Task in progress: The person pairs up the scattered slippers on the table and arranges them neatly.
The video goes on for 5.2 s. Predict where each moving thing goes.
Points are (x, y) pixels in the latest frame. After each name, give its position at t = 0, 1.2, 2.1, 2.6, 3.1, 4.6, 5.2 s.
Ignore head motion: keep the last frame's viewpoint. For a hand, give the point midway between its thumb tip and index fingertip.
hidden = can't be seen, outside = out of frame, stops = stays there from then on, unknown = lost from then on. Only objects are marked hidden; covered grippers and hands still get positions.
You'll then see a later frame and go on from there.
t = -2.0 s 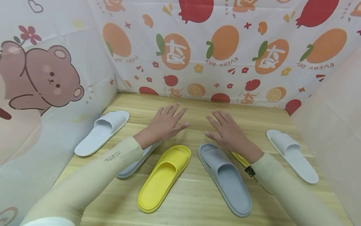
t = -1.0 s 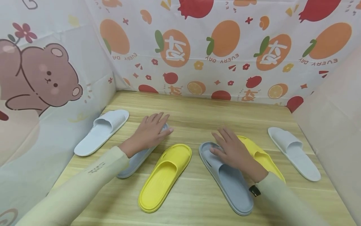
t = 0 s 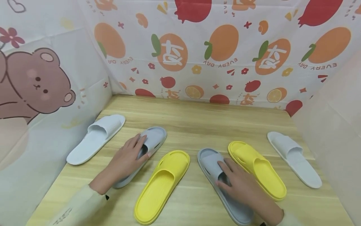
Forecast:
gray slipper: (141, 156) (147, 152) (158, 142) (164, 136) (170, 133) (180, 124) (183, 123)
gray slipper: (226, 185) (222, 179) (217, 167) (214, 161) (212, 155) (209, 138) (207, 132)
left hand: (138, 145) (141, 143) (153, 132) (160, 126) (164, 122) (174, 114) (178, 113)
right hand: (208, 172) (206, 164) (202, 152) (200, 146) (198, 140) (196, 126) (195, 120)

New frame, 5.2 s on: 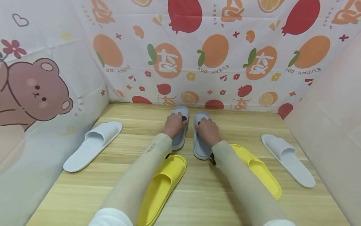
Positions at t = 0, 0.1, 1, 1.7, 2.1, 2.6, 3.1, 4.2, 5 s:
gray slipper: (203, 136) (202, 134) (202, 128) stops
yellow slipper: (256, 170) (256, 170) (256, 170) (256, 170) (256, 170) (256, 170) (256, 170) (256, 170) (248, 172)
left hand: (174, 118) (174, 118) (179, 117) (179, 116) (177, 112) (178, 115) (175, 131) (169, 162) (163, 177)
right hand: (191, 124) (191, 124) (191, 118) (192, 116) (191, 113) (197, 111) (199, 120) (224, 150) (236, 162)

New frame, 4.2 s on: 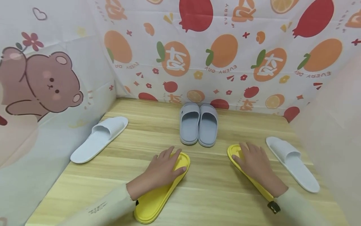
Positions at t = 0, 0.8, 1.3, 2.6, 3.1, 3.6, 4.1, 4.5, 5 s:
yellow slipper: (162, 186) (163, 186) (163, 186) (163, 187) (164, 187) (161, 185) (157, 183) (155, 181) (153, 178)
yellow slipper: (253, 173) (253, 173) (250, 173) (220, 184) (211, 186) (202, 180) (193, 180) (185, 181) (179, 181)
left hand: (173, 159) (167, 173) (165, 175) (164, 175) (164, 174) (161, 170) (156, 169) (152, 167) (151, 163)
right hand: (228, 151) (240, 163) (242, 163) (210, 172) (200, 172) (191, 171) (183, 172) (176, 172) (169, 170)

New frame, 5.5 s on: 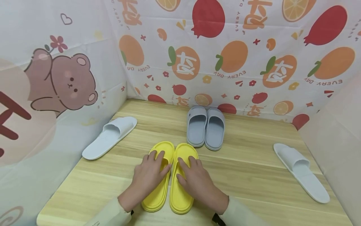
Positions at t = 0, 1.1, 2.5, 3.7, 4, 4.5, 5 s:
yellow slipper: (158, 175) (153, 169) (151, 155) (153, 142) (154, 138) (156, 134) (157, 130)
yellow slipper: (183, 177) (176, 170) (171, 158) (172, 143) (173, 139) (173, 134) (173, 130)
left hand: (157, 160) (151, 154) (148, 141) (148, 128) (149, 126) (150, 122) (151, 118)
right hand: (168, 168) (161, 159) (156, 145) (157, 130) (158, 127) (159, 123) (160, 120)

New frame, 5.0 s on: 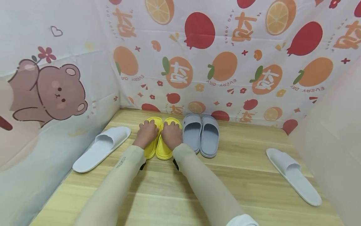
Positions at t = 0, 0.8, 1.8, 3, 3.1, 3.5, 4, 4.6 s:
yellow slipper: (151, 138) (152, 132) stops
yellow slipper: (168, 138) (169, 133) (169, 130) stops
left hand: (145, 127) (147, 120) (148, 117) (142, 118) (140, 118) (123, 119) (107, 124) (100, 132)
right hand: (155, 129) (157, 124) (157, 121) (175, 118) (178, 119) (195, 120) (216, 128) (248, 142)

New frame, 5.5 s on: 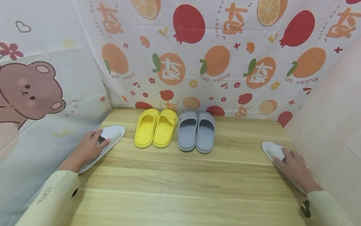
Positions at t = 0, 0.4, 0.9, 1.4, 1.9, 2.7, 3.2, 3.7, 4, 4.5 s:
white slipper: (100, 149) (100, 152) (99, 161) (99, 167) (102, 174) (119, 182) (139, 181) (156, 179) (164, 181) (177, 181)
white slipper: (287, 168) (287, 169) (286, 171) (286, 172) (283, 176) (279, 179) (278, 180) (276, 180) (274, 180) (272, 180)
left hand: (94, 134) (95, 136) (96, 144) (98, 152) (102, 158) (119, 166) (137, 167) (154, 168) (163, 169) (176, 170)
right hand: (271, 154) (272, 154) (271, 155) (271, 156) (267, 160) (263, 164) (261, 165) (259, 165) (257, 165) (256, 165)

